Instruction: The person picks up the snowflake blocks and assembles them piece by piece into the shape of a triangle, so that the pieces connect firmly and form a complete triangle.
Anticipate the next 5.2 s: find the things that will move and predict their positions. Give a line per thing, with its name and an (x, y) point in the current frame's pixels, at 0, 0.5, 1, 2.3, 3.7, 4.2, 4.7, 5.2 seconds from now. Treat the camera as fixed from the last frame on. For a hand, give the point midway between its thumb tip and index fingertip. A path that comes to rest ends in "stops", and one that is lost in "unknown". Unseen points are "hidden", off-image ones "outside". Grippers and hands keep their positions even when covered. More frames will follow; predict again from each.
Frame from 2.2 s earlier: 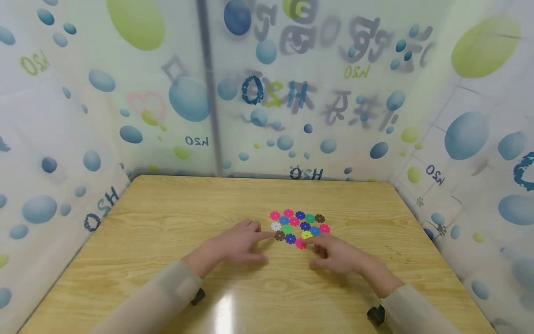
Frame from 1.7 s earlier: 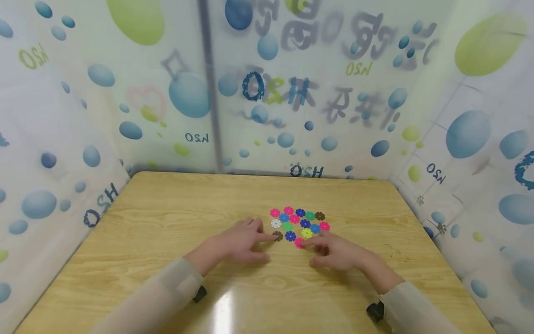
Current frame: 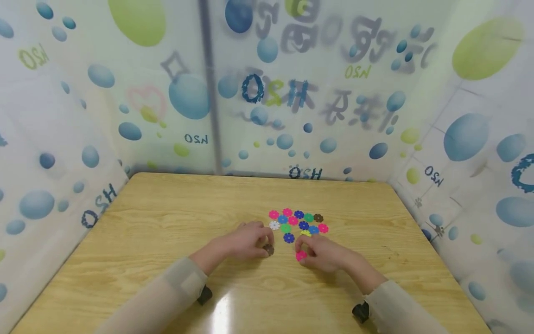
brown snowflake block: (269, 250) (265, 250) (269, 239) (275, 237) (273, 239) (274, 237) (269, 235) (268, 235)
pink snowflake block: (301, 256) (305, 257) (297, 247) (286, 236) (286, 240) (288, 238) (281, 235) (280, 236)
left hand: (265, 251) (261, 253) (265, 240) (270, 235) (277, 242) (281, 241) (276, 239) (275, 239)
right hand: (294, 258) (296, 261) (293, 246) (282, 235) (283, 242) (288, 242) (309, 240) (304, 246)

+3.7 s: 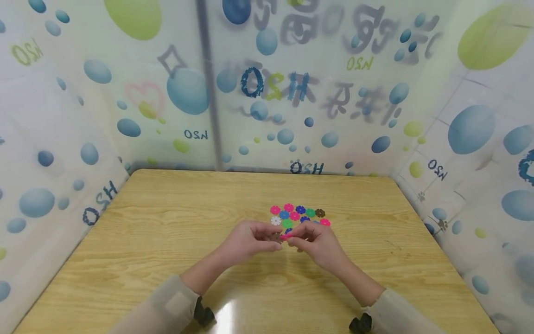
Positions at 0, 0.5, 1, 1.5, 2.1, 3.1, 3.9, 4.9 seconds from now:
yellow snowflake block: (307, 230) (307, 230) (307, 230) (306, 231) (309, 239) (295, 233) stops
right hand: (284, 238) (289, 238) (311, 236) (305, 242) (304, 240) (292, 229) stops

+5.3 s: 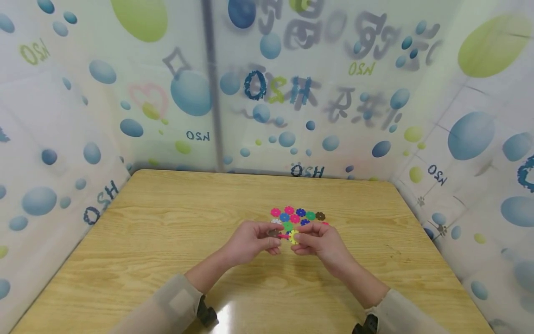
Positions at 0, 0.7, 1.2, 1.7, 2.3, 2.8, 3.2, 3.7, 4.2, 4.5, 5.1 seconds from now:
pink snowflake block: (326, 224) (326, 224) (326, 224) (326, 224) (326, 224) (326, 224) (325, 226) (325, 226) (331, 228) (330, 230) (301, 233)
right hand: (291, 234) (290, 235) (291, 236) (290, 236) (304, 231) (323, 226) (320, 226) (322, 226) (324, 228) (324, 229) (298, 234)

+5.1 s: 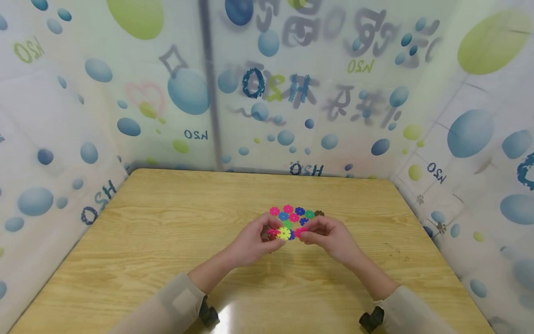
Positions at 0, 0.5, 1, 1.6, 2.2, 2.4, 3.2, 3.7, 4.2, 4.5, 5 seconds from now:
right hand: (297, 233) (294, 234) (292, 238) (291, 239) (312, 227) (318, 222) (311, 225) (309, 227) (311, 228) (313, 227) (309, 231)

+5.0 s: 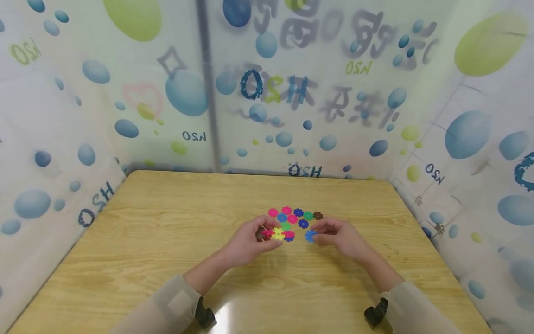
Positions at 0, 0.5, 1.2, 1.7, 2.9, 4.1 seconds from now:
light blue snowflake block: (310, 237) (301, 234) (298, 234) (299, 236) (296, 236) (294, 234)
right hand: (308, 233) (300, 232) (296, 233) (295, 233) (292, 235) (304, 231)

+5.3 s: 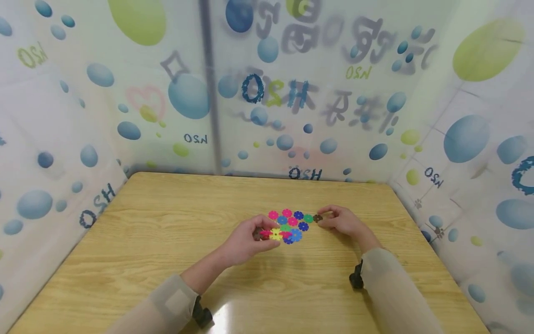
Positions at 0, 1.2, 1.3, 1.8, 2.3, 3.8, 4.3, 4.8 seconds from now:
brown snowflake block: (258, 235) (256, 235) (256, 235) (259, 235) (270, 231) (276, 233) stops
pink snowflake block: (265, 234) (264, 234) (264, 234) (266, 235) (269, 241) (275, 243) stops
yellow snowflake block: (275, 235) (274, 235) (274, 235) (275, 238) (271, 251) (275, 255) stops
pink snowflake block: (286, 235) (285, 236) (285, 236) (285, 240) (272, 262) (276, 268) stops
light blue snowflake block: (295, 236) (294, 237) (294, 237) (295, 241) (272, 272) (277, 280) stops
brown snowflake block: (318, 218) (320, 219) (320, 219) (320, 221) (320, 223) (287, 232) stops
left hand: (274, 236) (272, 237) (272, 238) (264, 232) (265, 227) (271, 229) stops
right hand: (314, 217) (316, 219) (316, 220) (317, 222) (316, 222) (286, 235) stops

